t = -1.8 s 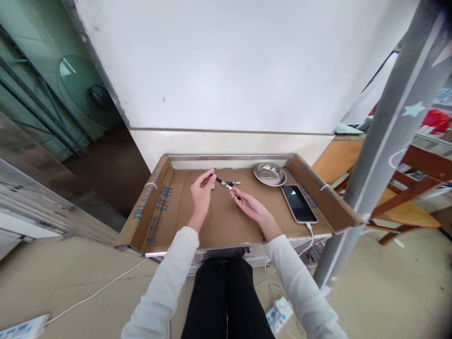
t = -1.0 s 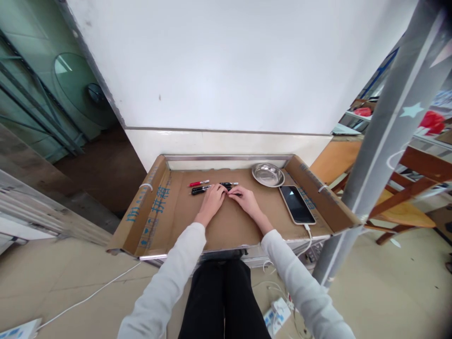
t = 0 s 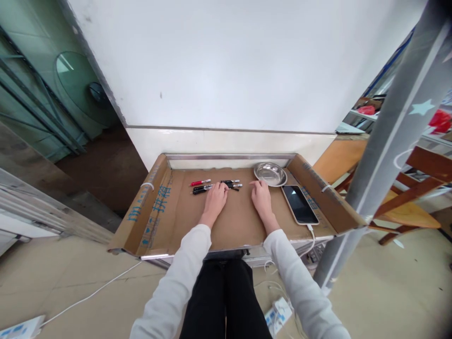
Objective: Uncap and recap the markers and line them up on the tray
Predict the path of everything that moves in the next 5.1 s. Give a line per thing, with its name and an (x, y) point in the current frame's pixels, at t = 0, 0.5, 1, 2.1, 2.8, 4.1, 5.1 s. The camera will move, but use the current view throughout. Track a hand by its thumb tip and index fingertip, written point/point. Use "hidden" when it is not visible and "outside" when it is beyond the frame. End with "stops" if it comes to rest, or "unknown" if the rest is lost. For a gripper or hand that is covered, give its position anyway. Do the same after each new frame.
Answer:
black marker: (201, 191) (201, 191) (203, 192) (211, 191) (224, 197) (231, 194) (232, 192)
left hand: (225, 191)/(227, 191) (226, 193)/(229, 192) (205, 200)/(203, 191) (212, 193)/(213, 194) (228, 200)/(230, 194) (227, 201)/(234, 198) (227, 196)/(228, 195)
right hand: (256, 188)/(249, 184) (255, 188)/(250, 187) (256, 189)/(250, 186) (236, 183)/(232, 183) (233, 190)/(229, 188) (235, 198)/(230, 193) (240, 196)/(238, 193)

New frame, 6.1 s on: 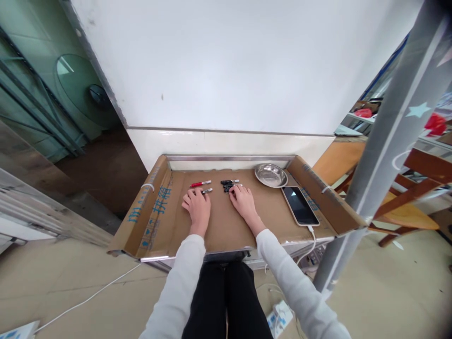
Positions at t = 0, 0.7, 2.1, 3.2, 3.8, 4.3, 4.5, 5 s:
black marker: (204, 191) (234, 193) (230, 195) (234, 194) stops
left hand: (205, 195)/(202, 192) (233, 198)/(231, 188) (228, 205)/(228, 205) (224, 206)/(230, 206) (229, 208)/(232, 205) (229, 207)/(233, 200) (231, 206)/(233, 201) (227, 199)/(228, 199)
right hand: (233, 193)/(231, 194) (239, 195)/(237, 192) (233, 203)/(229, 197) (233, 208)/(230, 208) (235, 207)/(232, 205) (234, 207)/(233, 200) (236, 208)/(234, 201) (242, 198)/(238, 195)

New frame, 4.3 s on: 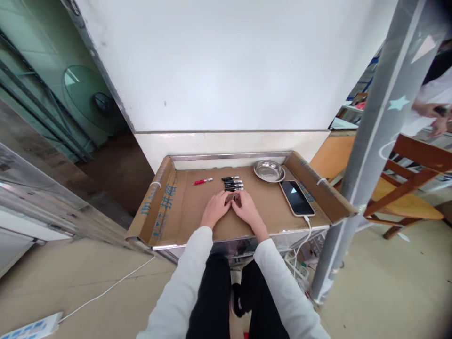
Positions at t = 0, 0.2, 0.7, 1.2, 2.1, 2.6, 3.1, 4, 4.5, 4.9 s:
red marker: (203, 181) (203, 181) (203, 181) (203, 181) (237, 196) (237, 195) (237, 199) (237, 196) stops
left hand: (230, 201)/(234, 195) (231, 200)/(234, 196) (228, 194)/(229, 194) (229, 192)/(230, 194) (236, 200)/(238, 194) (234, 196)/(233, 190) (234, 200)/(234, 199) (234, 198)/(234, 197) (233, 196)/(231, 195) (216, 195)/(212, 188)
right hand: (234, 201)/(234, 195) (237, 202)/(235, 195) (242, 193)/(239, 190) (245, 193)/(241, 190) (246, 189)/(240, 190) (244, 193)/(240, 192) (248, 190)/(248, 189) (241, 198)/(238, 197) (246, 195)/(247, 190) (252, 197)/(250, 191)

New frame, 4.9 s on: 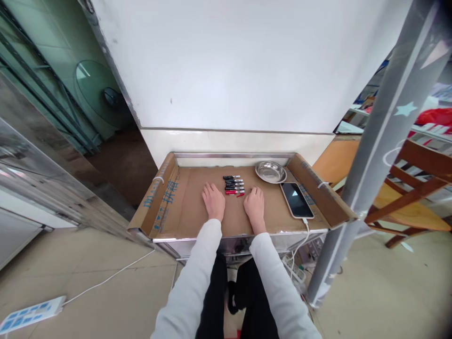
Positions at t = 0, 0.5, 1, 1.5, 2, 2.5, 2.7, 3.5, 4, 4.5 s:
red marker: (234, 192) (234, 192) (236, 192) (237, 192) (235, 189) (235, 189) (235, 189) (236, 189) (234, 187) (213, 184)
left hand: (216, 192)/(213, 186) (217, 193)/(215, 186) (226, 194)/(231, 190) (232, 198)/(232, 197) (232, 190)/(234, 187) (232, 189)/(234, 187) (233, 190)/(234, 186) (235, 192)/(235, 187) (232, 189)/(234, 185) (213, 187)/(215, 184)
right hand: (252, 196)/(250, 191) (251, 196)/(250, 193) (251, 196)/(249, 190) (245, 196)/(245, 195) (240, 189)/(238, 188) (239, 189)/(237, 188) (238, 190)/(235, 188) (249, 186)/(246, 186) (243, 190)/(238, 180) (247, 191)/(241, 188)

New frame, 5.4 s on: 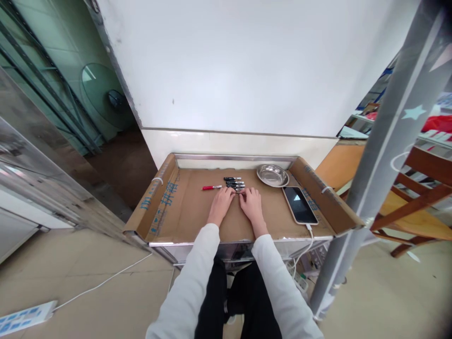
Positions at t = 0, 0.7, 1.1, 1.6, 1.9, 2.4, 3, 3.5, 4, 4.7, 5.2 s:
black marker: (237, 190) (236, 191) (235, 190) (235, 191) (236, 198) (233, 193) (210, 191) stops
left hand: (234, 195)/(236, 194) (233, 191)/(234, 190) (232, 190)/(232, 190) (234, 193)/(235, 191) (239, 200)/(237, 195) (235, 197)/(235, 195) (216, 192)/(216, 186) (217, 192)/(217, 183) (233, 194)/(234, 193) (230, 193)/(235, 184) (236, 196)/(234, 195)

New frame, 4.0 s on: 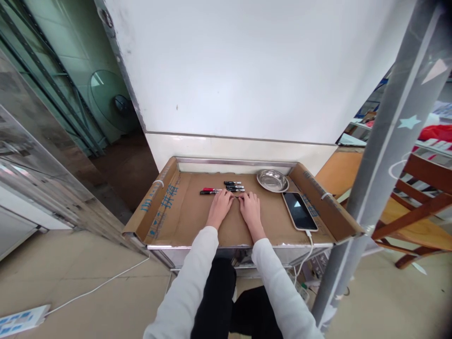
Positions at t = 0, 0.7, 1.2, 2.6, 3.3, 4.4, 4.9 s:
black marker: (234, 186) (234, 186) (234, 186) (234, 186) (234, 186) (238, 187) (238, 198)
black marker: (236, 190) (236, 190) (235, 199) (209, 196) stops
left hand: (233, 198)/(234, 198) (230, 197)/(235, 188) (236, 201)/(234, 199) (213, 196)/(218, 192) (231, 193)/(232, 189) (235, 192)/(236, 185) (239, 201)/(238, 197)
right hand: (242, 199)/(241, 198) (241, 198)/(238, 196) (249, 196)/(246, 196) (244, 196)/(242, 191) (243, 195)/(243, 193) (238, 194)/(236, 192) (250, 193)/(248, 192)

